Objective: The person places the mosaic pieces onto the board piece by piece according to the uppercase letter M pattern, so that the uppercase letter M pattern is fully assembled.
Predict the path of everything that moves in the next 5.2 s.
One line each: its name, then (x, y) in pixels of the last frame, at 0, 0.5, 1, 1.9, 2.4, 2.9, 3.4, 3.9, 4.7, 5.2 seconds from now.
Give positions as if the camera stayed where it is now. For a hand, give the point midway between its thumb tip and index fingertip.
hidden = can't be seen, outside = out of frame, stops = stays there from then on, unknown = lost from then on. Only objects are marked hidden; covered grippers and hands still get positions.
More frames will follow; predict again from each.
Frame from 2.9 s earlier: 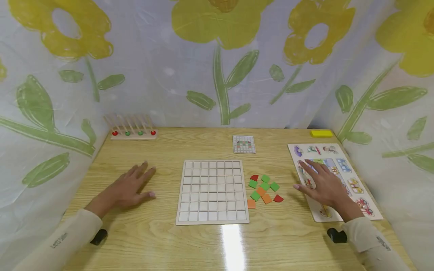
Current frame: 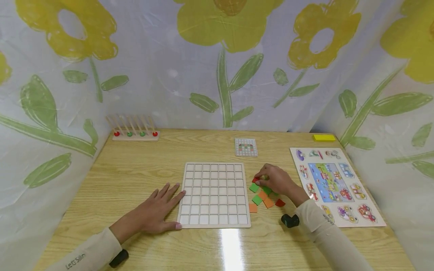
red quarter-circle mosaic piece: (256, 180) (256, 179) (258, 178) (247, 178) (241, 180) (234, 181) (226, 181) (217, 182) (209, 181) (202, 180)
right hand: (249, 181) (249, 180) (253, 181) (238, 179) (233, 181) (227, 182) (220, 179) (212, 182) (204, 181) (197, 180)

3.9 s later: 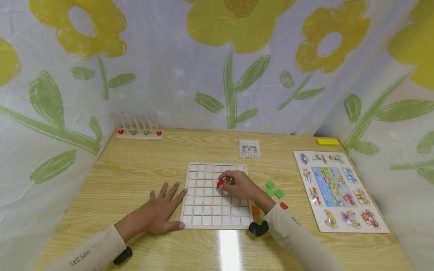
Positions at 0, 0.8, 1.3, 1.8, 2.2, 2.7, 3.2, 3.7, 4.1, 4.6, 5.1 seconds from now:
red quarter-circle mosaic piece: (220, 183) (212, 181) (205, 180) (202, 182) stops
right hand: (215, 182) (207, 181) (200, 180) (197, 181) (197, 182) (196, 183) (196, 183) (196, 184) (197, 180) (209, 173) (230, 173)

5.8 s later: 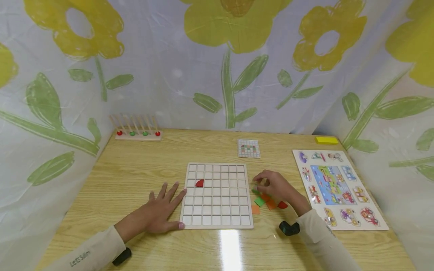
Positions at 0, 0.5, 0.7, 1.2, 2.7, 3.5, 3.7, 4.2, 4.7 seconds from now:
green square mosaic piece: (256, 190) (256, 189) (256, 189) (257, 188) (250, 182) (244, 182) (243, 183) (237, 183) (229, 184)
right hand: (248, 184) (247, 188) (249, 188) (249, 189) (242, 182) (236, 184) (235, 184) (229, 184) (222, 184)

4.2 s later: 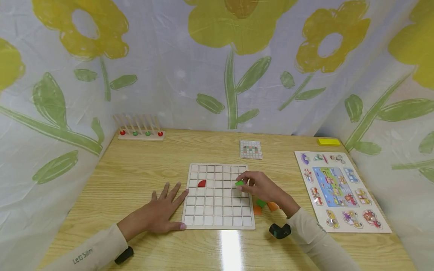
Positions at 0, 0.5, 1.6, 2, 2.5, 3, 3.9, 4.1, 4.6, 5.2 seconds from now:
green square mosaic piece: (239, 184) (231, 184) (222, 184) (218, 184) (214, 182) (213, 182) stops
right hand: (231, 184) (225, 185) (216, 184) (213, 183) (209, 182) stops

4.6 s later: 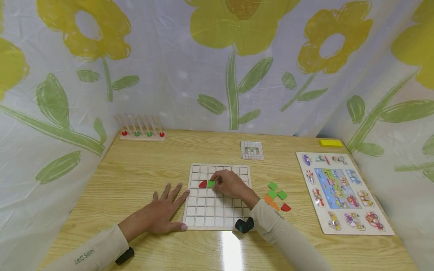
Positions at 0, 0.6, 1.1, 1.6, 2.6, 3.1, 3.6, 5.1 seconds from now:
right hand: (207, 184) (208, 182) (219, 177) (235, 176) (265, 199) (266, 206) (266, 206) (261, 200)

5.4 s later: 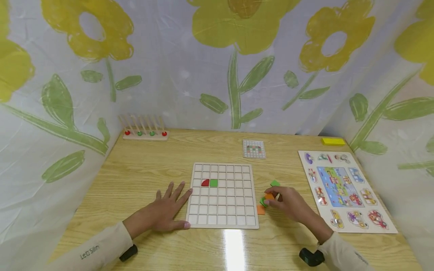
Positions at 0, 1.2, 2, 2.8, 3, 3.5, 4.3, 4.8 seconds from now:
orange square mosaic piece: (269, 197) (254, 187) (244, 183) (236, 182) (234, 182) (229, 180) (223, 182) (222, 182)
right hand: (259, 196) (246, 186) (237, 182) (229, 180) (227, 180) (223, 178) (217, 181) (217, 183)

